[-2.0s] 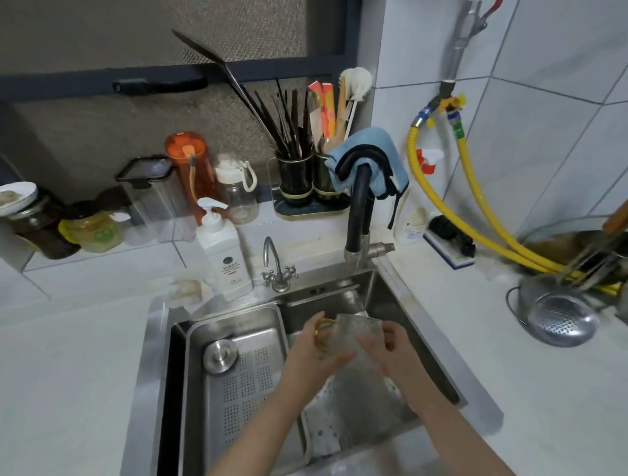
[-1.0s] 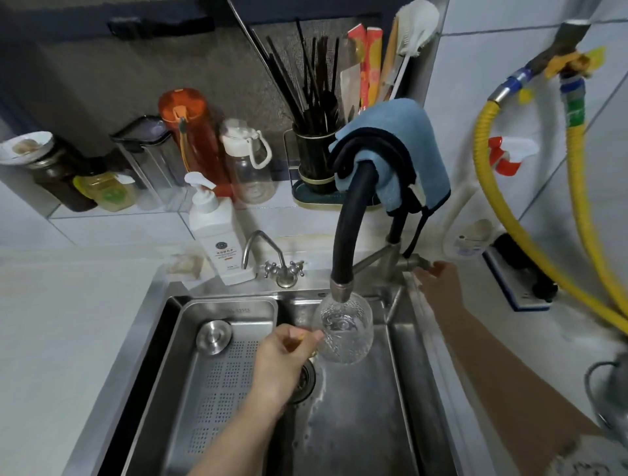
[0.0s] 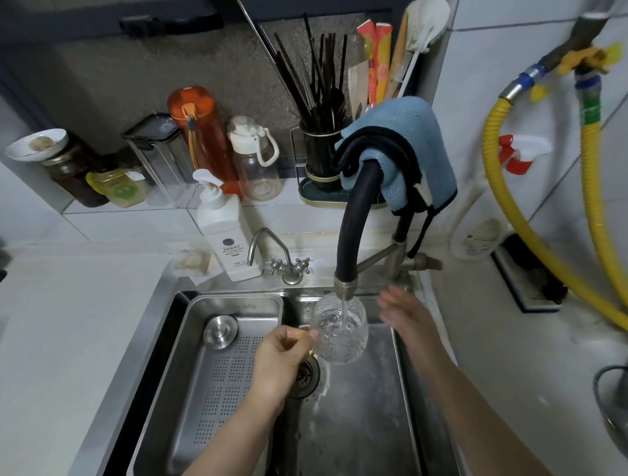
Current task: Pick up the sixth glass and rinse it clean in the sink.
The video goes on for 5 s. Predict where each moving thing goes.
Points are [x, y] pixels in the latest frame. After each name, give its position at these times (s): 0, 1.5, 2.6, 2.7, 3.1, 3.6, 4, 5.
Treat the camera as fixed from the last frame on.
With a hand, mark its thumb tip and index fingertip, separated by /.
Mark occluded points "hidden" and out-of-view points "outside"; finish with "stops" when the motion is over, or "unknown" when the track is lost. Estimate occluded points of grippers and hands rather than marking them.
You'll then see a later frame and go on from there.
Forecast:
clear glass cup with gold handle: [339, 328] [345, 350] [340, 343] [338, 352] [332, 341] [334, 332] [322, 319] [322, 329]
left hand: [316, 332]/[309, 341] [327, 353]/[329, 327] [323, 335]/[325, 320] [321, 340]/[323, 326] [338, 326]/[326, 306] [337, 310]/[324, 299] [326, 292]/[312, 273] [327, 305]/[315, 289]
right hand: [380, 310]/[377, 298] [346, 359]/[358, 326] [337, 343]/[343, 321] [335, 348]/[343, 331] [334, 332]/[343, 316] [355, 316]/[349, 340] [339, 306]/[326, 317] [328, 308]/[313, 307]

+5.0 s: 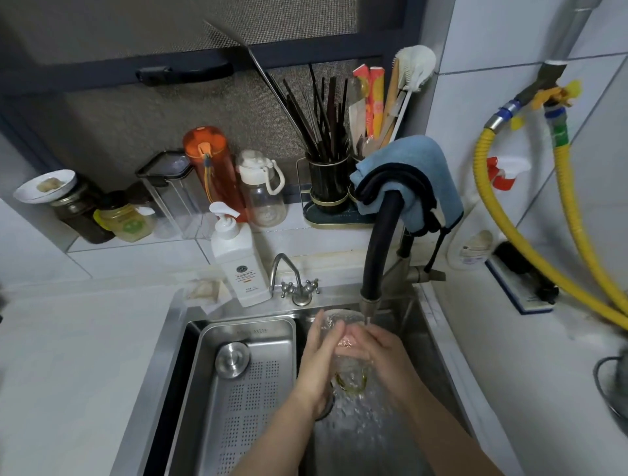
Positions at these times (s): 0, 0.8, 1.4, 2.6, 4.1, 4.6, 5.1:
left hand: [351, 322]/[333, 308] [342, 306]/[356, 318] [339, 309]/[345, 325] [331, 323]/[335, 317] [341, 315]/[347, 334] [348, 324]/[343, 323] [352, 323]/[359, 329]
right hand: [352, 326]/[337, 326] [335, 323]/[322, 312] [337, 341]/[325, 348] [352, 334]/[337, 329] [333, 372]/[321, 327] [346, 357]/[340, 352] [347, 339]/[337, 338]

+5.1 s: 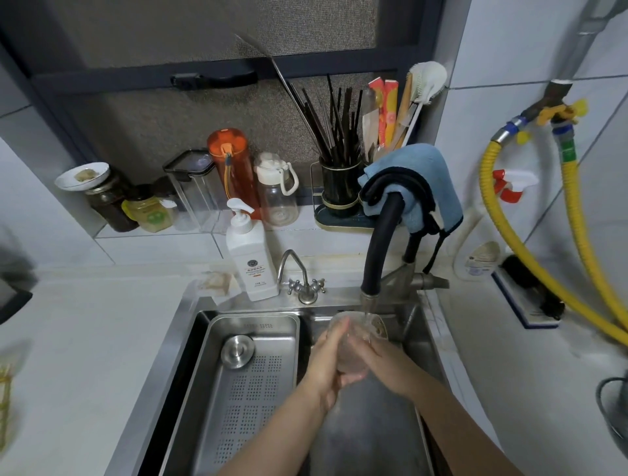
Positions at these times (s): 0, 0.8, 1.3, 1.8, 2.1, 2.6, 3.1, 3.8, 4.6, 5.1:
clear glass cup with gold handle: [355, 342] [347, 348] [366, 344] [338, 330] [361, 338] [365, 350] [373, 342] [364, 352] [362, 345] [350, 391]
left hand: [352, 318]/[360, 326] [350, 319]/[348, 324] [388, 327]/[355, 325] [332, 326]/[322, 316] [364, 335]/[352, 323] [355, 327]/[351, 323] [387, 341]/[368, 323] [380, 357]/[357, 328] [379, 353]/[358, 319] [352, 394]/[348, 362]
right hand: [346, 333]/[337, 334] [355, 339]/[351, 320] [377, 333]/[378, 313] [359, 308]/[355, 303] [375, 324]/[371, 320] [363, 356]/[373, 327] [375, 356]/[378, 319] [394, 338]/[389, 325] [418, 295]/[424, 283] [347, 413]/[368, 369]

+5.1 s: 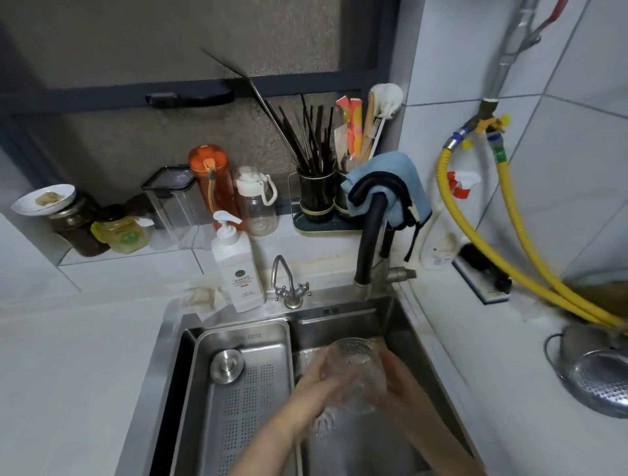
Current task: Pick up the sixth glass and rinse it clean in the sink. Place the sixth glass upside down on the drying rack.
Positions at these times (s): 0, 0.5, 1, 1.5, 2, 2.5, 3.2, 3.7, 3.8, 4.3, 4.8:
clear glass cup with gold handle: [354, 374] [334, 401] [344, 414] [359, 406] [334, 425] outside outside outside outside outside outside
left hand: [357, 377]/[348, 350] [328, 388]/[325, 383] [330, 381]/[331, 366] [356, 393]/[345, 376] [326, 419]/[311, 407] outside unknown
right hand: [357, 391]/[366, 353] [327, 433]/[346, 382] [359, 392]/[358, 391] [379, 390]/[370, 396] [348, 423]/[352, 418] outside outside outside outside outside outside

